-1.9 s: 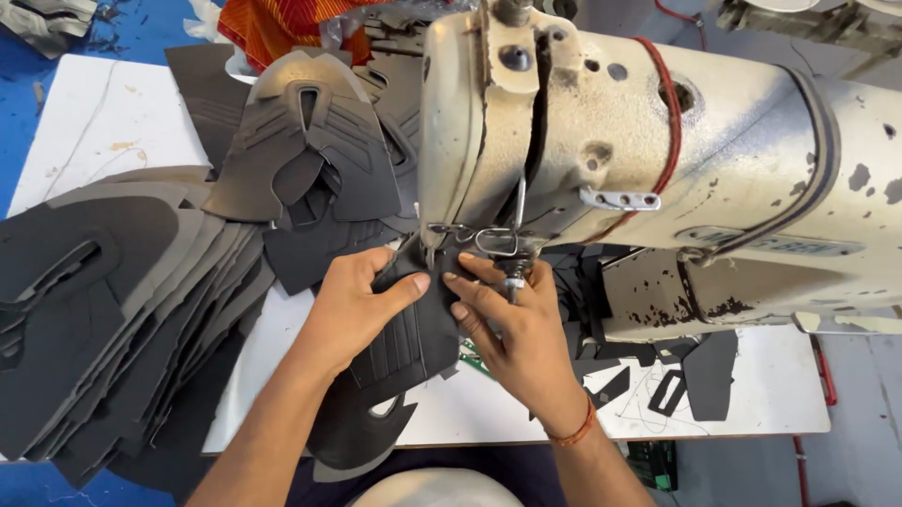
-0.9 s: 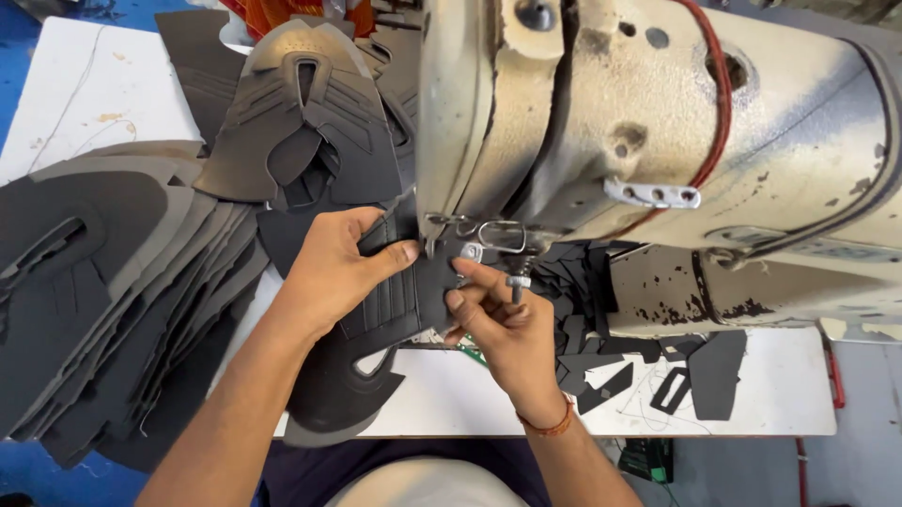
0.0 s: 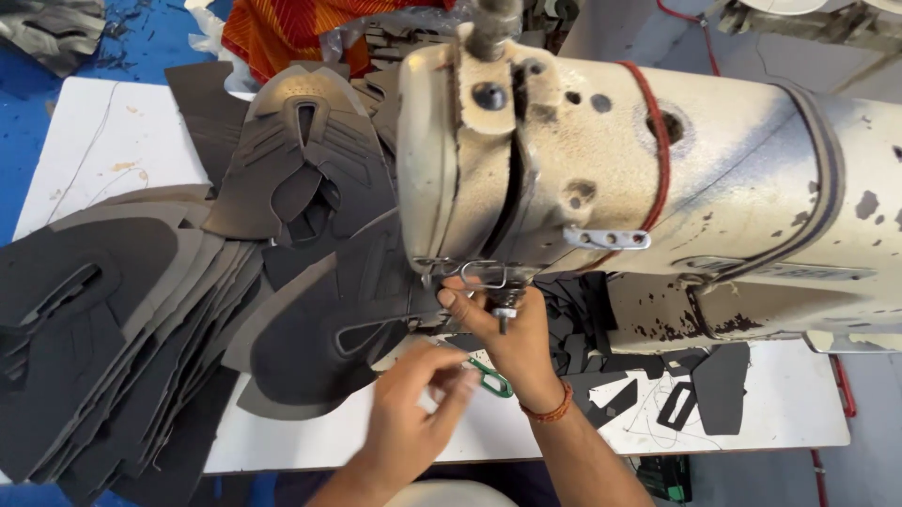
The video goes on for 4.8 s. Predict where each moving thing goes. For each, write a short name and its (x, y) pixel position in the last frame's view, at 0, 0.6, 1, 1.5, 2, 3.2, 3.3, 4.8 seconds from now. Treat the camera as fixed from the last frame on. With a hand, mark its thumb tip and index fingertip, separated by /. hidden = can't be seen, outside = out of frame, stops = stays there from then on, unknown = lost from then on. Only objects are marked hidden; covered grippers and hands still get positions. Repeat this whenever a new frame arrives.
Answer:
black shoe upper with grey edge: (345, 317) (337, 223) (331, 222) (328, 211) (345, 232) stops
black shoe upper with grey edge: (73, 303) (73, 303) (73, 303) (73, 303) (73, 303) (349, 369) (393, 387) (441, 456)
left hand: (457, 355)/(444, 346) (416, 260)/(418, 278) (411, 260)/(413, 274) (413, 253)/(417, 265) (365, 285)/(358, 280) (392, 494)/(382, 416) (397, 486)/(381, 413) (425, 475)/(430, 431)
right hand: (444, 298)/(451, 289) (475, 320)/(464, 286) (498, 318)/(441, 283) (787, 327)/(816, 338) (735, 353)/(786, 359) (429, 451)/(423, 421) (447, 440)/(436, 428) (449, 496)/(451, 443)

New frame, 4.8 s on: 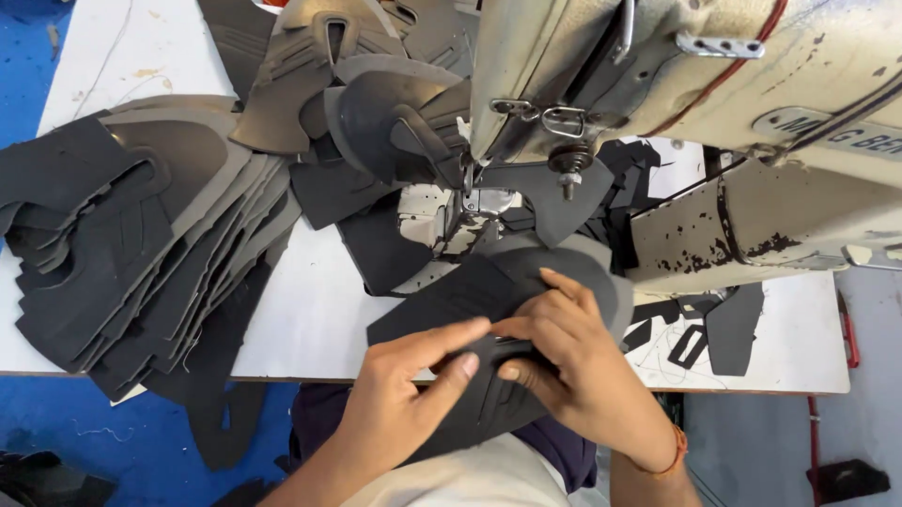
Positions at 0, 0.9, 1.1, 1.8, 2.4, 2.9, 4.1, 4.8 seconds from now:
black shoe upper with grey edge: (493, 331) (469, 331) (469, 330) (509, 333) (509, 345) (590, 323) (416, 173) (425, 209)
left hand: (471, 357)/(478, 317) (475, 380)/(483, 353) (480, 378)/(486, 359) (485, 370)/(481, 359) (499, 391)/(497, 369) (551, 378)/(548, 366) (459, 198)/(459, 198) (459, 201)/(462, 200)
right hand: (495, 377)/(497, 328) (510, 374)/(525, 359) (511, 375)/(524, 360) (532, 378)/(535, 358) (523, 394)/(526, 372) (569, 378)/(582, 358) (493, 206)/(490, 179) (571, 227)/(580, 200)

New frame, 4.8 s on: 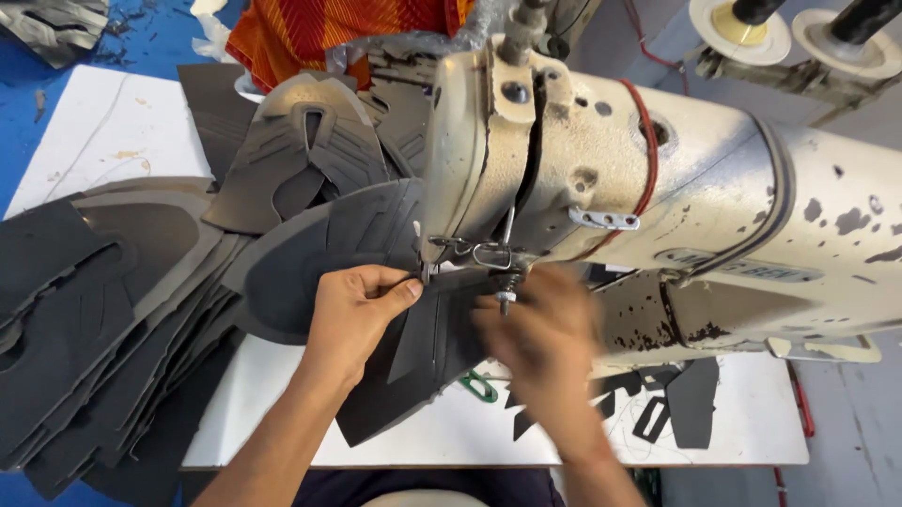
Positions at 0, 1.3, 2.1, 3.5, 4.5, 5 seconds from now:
black shoe upper with grey edge: (381, 296) (385, 294) (381, 288) (383, 251) (374, 212) (378, 209)
left hand: (416, 285)/(419, 283) (409, 272)/(414, 271) (417, 290)/(417, 280) (416, 253)/(421, 236) (415, 253)/(405, 246) (408, 239)/(387, 227)
right hand: (513, 318)/(519, 296) (432, 333)/(443, 298) (429, 343)/(450, 309) (441, 273)/(448, 270) (448, 312)/(460, 284) (454, 315)/(467, 272)

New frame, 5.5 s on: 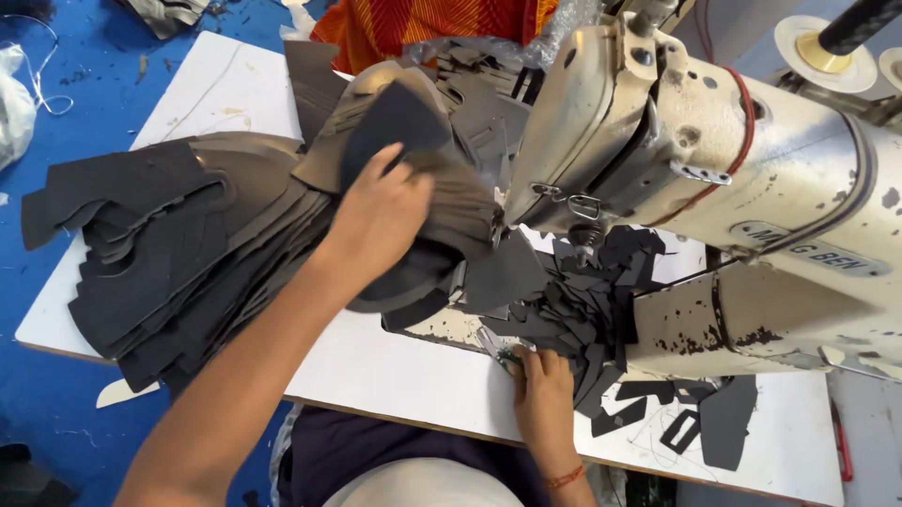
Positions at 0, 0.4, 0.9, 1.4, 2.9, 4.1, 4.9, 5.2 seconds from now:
black shoe upper with grey edge: (402, 289) (417, 377) (415, 392) hidden (410, 93) stops
black shoe upper with grey edge: (423, 190) (420, 256) (420, 256) (420, 256) (447, 288) (420, 233) (436, 158) (420, 160)
green thread snips: (499, 352) (519, 343) (439, 316) (506, 352) hidden (500, 361) stops
left hand: (412, 211)/(419, 201) (430, 330)/(404, 304) (414, 350)/(388, 324) unknown
right hand: (513, 369)/(518, 349) (520, 356)/(516, 343) (441, 321)/(448, 339) (503, 358)/(516, 350) (496, 299)/(497, 275) (496, 271)/(502, 258) (529, 286)/(516, 244) (757, 319)/(796, 329)

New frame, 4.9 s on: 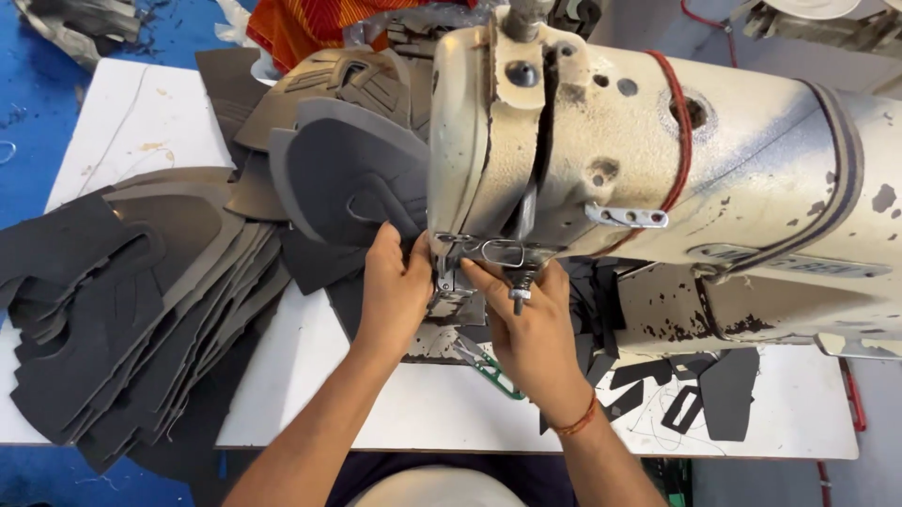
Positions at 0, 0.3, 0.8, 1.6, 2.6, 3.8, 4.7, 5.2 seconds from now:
black shoe upper with grey edge: (359, 183) (346, 185) (369, 205) stops
black shoe upper with grey edge: (110, 251) (110, 251) (110, 251) (95, 254) (438, 402) (476, 427) (474, 438) (467, 445)
left hand: (431, 234)/(426, 247) (428, 235)/(427, 246) (378, 259)/(371, 260) (197, 288)/(129, 246) (349, 446)/(345, 428) (432, 424)/(431, 402) (450, 450)/(442, 427) (457, 487)/(458, 448)
right hand: (495, 306)/(469, 265) (763, 306)/(811, 313) (745, 335)/(805, 349) (491, 375)/(500, 355) (511, 431)/(510, 383) (562, 421)/(573, 386) (474, 466)/(478, 433) (486, 483)/(496, 463)

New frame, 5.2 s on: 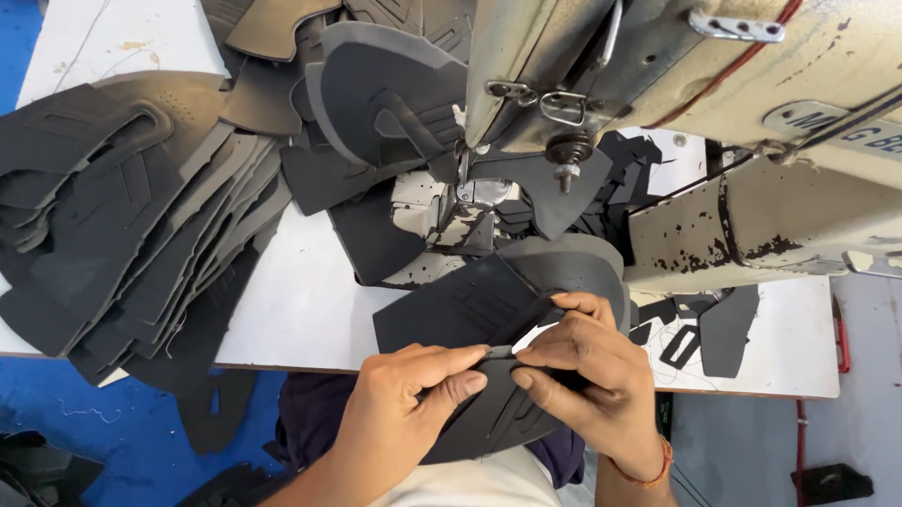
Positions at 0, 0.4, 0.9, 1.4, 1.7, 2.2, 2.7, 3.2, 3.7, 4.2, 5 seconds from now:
black shoe upper with grey edge: (500, 338) (496, 340) (628, 338) (407, 168) (409, 170) (422, 189) (427, 199) (425, 187) (432, 176) (429, 159) (420, 124)
left hand: (484, 383)/(485, 349) (485, 396)/(487, 365) (569, 370)/(565, 357) (460, 191)/(460, 191) (462, 188)/(462, 190) (466, 200)/(465, 197) (461, 206)/(454, 205) (465, 193)/(463, 180) (466, 207)/(462, 197) (462, 178)/(464, 164) (473, 197)/(463, 190)
right hand: (516, 377)/(527, 358) (513, 395)/(525, 371) (583, 378)/(597, 350) (494, 220)/(491, 186) (494, 216)/(488, 180) (562, 228)/(565, 197) (774, 250)/(794, 264) (478, 236)/(497, 207) (481, 226)/(501, 187) (490, 207)/(498, 173) (492, 235)/(509, 200)

